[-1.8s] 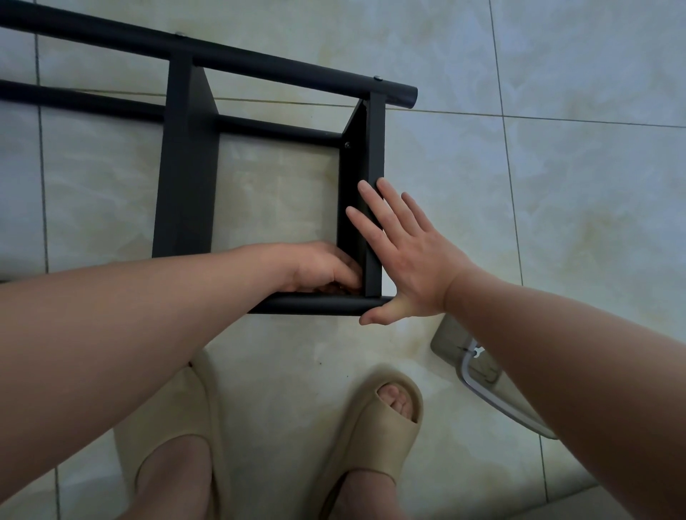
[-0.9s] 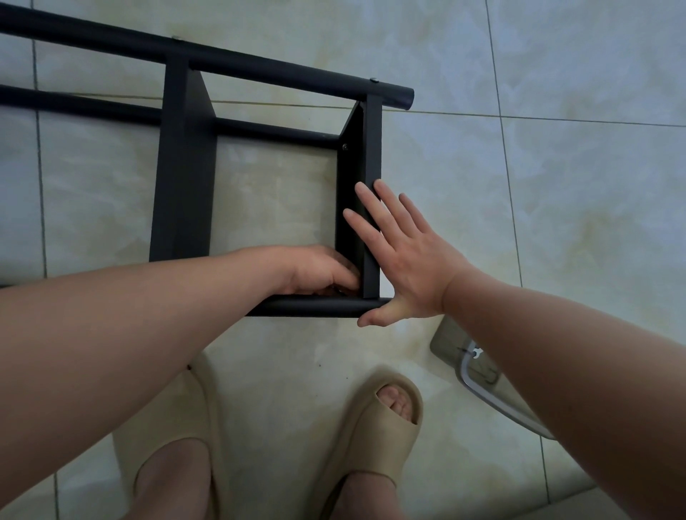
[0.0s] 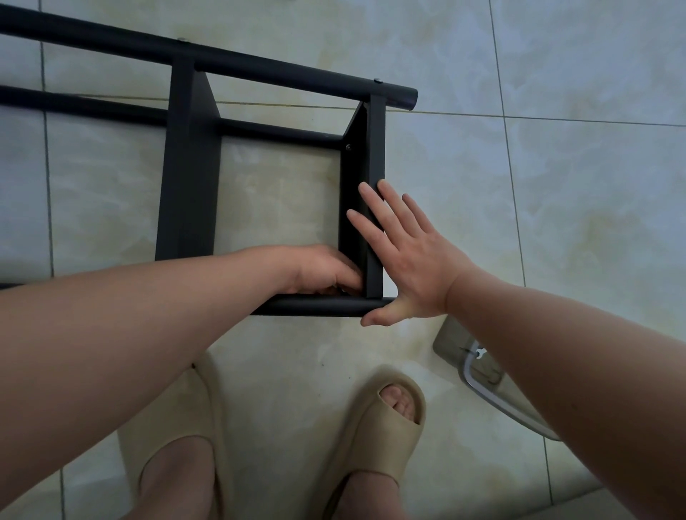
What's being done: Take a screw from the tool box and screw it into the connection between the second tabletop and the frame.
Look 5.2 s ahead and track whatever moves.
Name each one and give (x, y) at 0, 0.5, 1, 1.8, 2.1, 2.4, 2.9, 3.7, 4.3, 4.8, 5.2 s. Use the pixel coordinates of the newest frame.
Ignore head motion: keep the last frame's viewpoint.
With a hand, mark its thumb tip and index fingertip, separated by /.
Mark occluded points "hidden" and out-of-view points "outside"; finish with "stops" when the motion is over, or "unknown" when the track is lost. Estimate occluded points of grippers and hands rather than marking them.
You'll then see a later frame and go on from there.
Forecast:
small silver wrench: (479, 352) (479, 352) (479, 352) (479, 352) (479, 352) (479, 352) (479, 352) (479, 352) (479, 352) (520, 374) (590, 413)
left hand: (358, 292)/(357, 296) (358, 290)/(354, 297) (359, 290)/(360, 292) (354, 292)/(369, 288) (356, 290)/(362, 292) (359, 290)/(366, 293) (348, 292)/(360, 291) (685, 426)/(626, 340) (523, 382)/(528, 340) (450, 380)/(452, 359) (472, 392)/(476, 356)
right hand: (355, 315)/(357, 208) (355, 315)/(357, 208) (354, 316)/(356, 209) (355, 316)/(356, 209) (354, 315)/(356, 208) (354, 316)/(356, 209) (357, 320)/(354, 212) outside (583, 377)/(565, 345) (491, 355)/(483, 342) (514, 350)/(504, 338)

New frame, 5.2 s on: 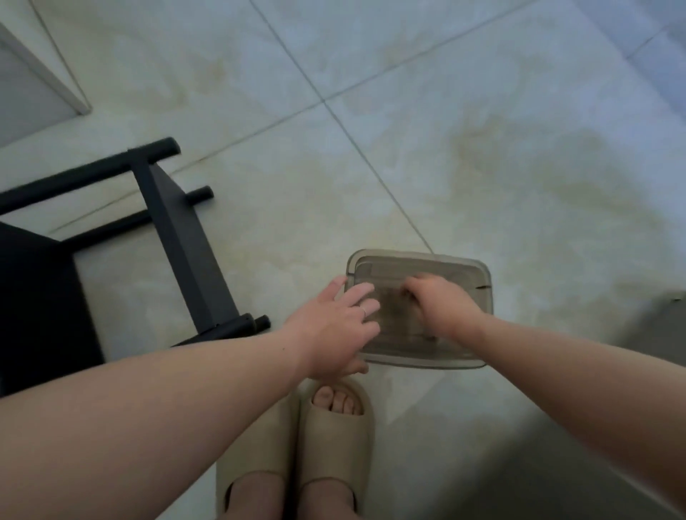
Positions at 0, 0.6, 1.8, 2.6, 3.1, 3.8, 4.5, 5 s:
black three-tier shelf frame: (48, 311) (48, 311) (48, 311) (32, 305) stops
small silver wrench: (389, 339) (298, 500) hidden (202, 311) (203, 316) (197, 295) (194, 299) (197, 304)
left hand: (365, 363)/(365, 326) outside/(121, 417) (33, 296)/(67, 305) (186, 317)/(191, 321) (194, 316)/(195, 317) (192, 292)/(191, 290) (190, 295)/(184, 296) (192, 303)/(185, 303)

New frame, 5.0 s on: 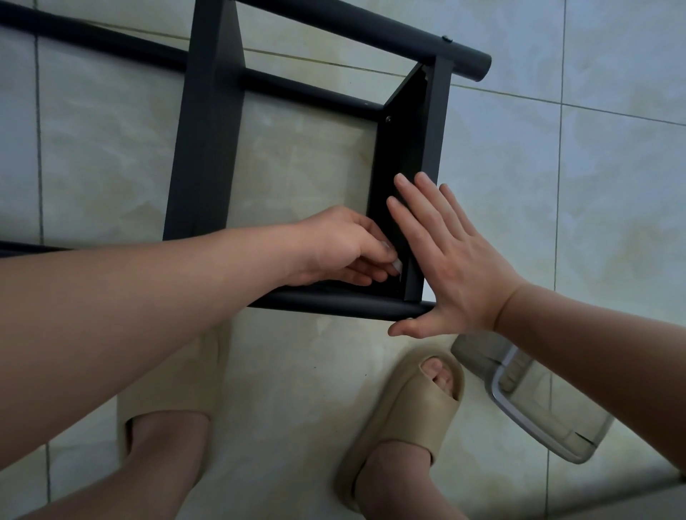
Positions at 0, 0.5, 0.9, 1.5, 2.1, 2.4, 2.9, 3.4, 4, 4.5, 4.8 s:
small silver wrench: (393, 259) (394, 261) (394, 255) (391, 259) (387, 270) (386, 278) (376, 274) (394, 260) (396, 251) stops
left hand: (394, 256)/(391, 255) (393, 256)/(393, 258) (397, 249)/(394, 255) (389, 253)/(387, 260) (378, 267)/(377, 275) (379, 281)/(375, 289) (374, 276)/(375, 276) (401, 249)/(395, 251) stops

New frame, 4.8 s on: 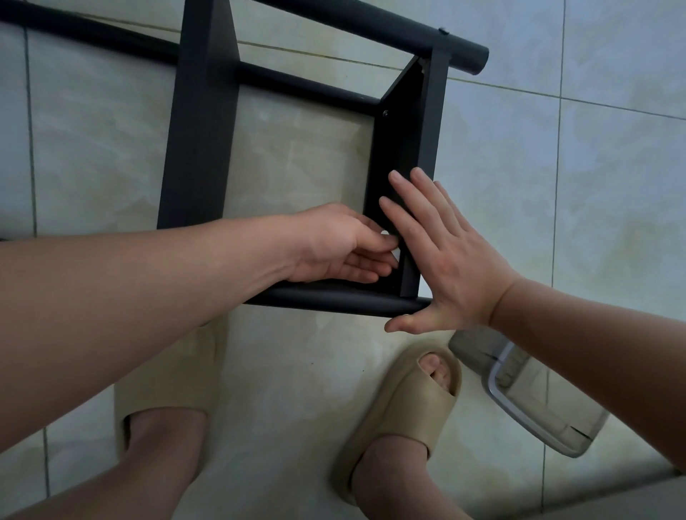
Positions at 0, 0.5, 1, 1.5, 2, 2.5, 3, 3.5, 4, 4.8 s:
small silver wrench: (392, 247) (389, 252) (385, 264) (383, 275) (388, 261) (394, 249) (394, 245) (394, 244) (391, 246) (386, 259)
left hand: (400, 244)/(393, 246) (391, 247)/(384, 253) (375, 261)/(373, 268) (373, 283)/(369, 285) (383, 257)/(384, 259) (403, 248)/(393, 245) (401, 247)/(395, 239) (401, 242)/(396, 244) (394, 242)/(390, 247) (378, 254)/(377, 262)

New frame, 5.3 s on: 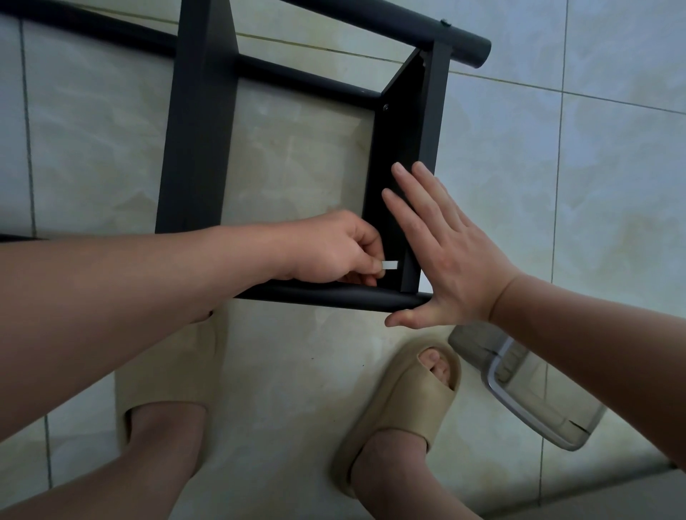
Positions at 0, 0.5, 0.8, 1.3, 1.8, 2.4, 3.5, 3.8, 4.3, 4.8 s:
black three-tier shelf frame: (199, 127) (203, 125) (186, 154) (204, 146) outside (9, 485) outside outside outside outside
small silver wrench: (386, 265) (360, 268) (340, 119) outside outside (292, 507) outside outside outside outside
left hand: (380, 271)/(378, 277) (343, 275)/(335, 281) (325, 119)/(316, 133) outside outside (234, 514)/(237, 506) outside outside outside outside
right hand: (375, 307)/(392, 186) (375, 313)/(387, 192) (375, 263)/(390, 151) (404, 106)/(439, 17) (520, 238)/(636, 132) outside outside outside outside outside

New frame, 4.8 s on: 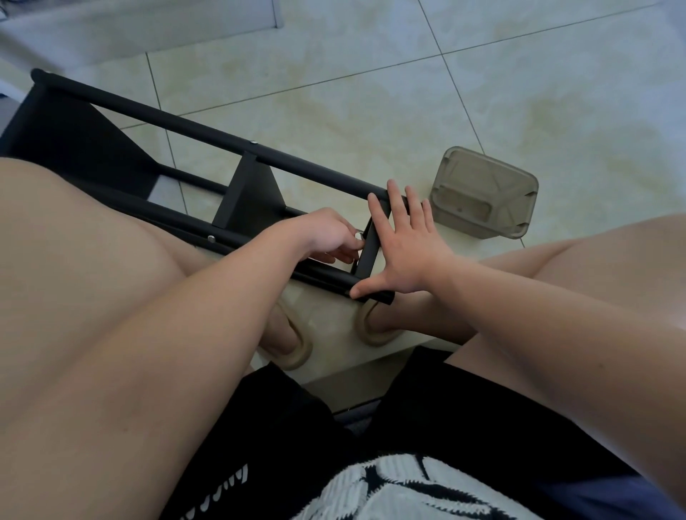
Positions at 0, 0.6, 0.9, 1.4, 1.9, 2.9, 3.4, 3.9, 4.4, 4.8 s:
small silver wrench: (359, 241) (358, 242) (358, 242) (357, 253) (358, 251) (353, 259) (351, 264) (345, 265) (356, 242) (360, 233)
left hand: (361, 243)/(361, 249) (360, 242)/(359, 242) (360, 243)/(361, 244) (356, 244)/(358, 250) (355, 242)/(357, 248) (344, 256)/(348, 263) (342, 264)/(344, 268) (344, 260)/(350, 262) (353, 244)/(361, 245) (362, 236)/(363, 234)

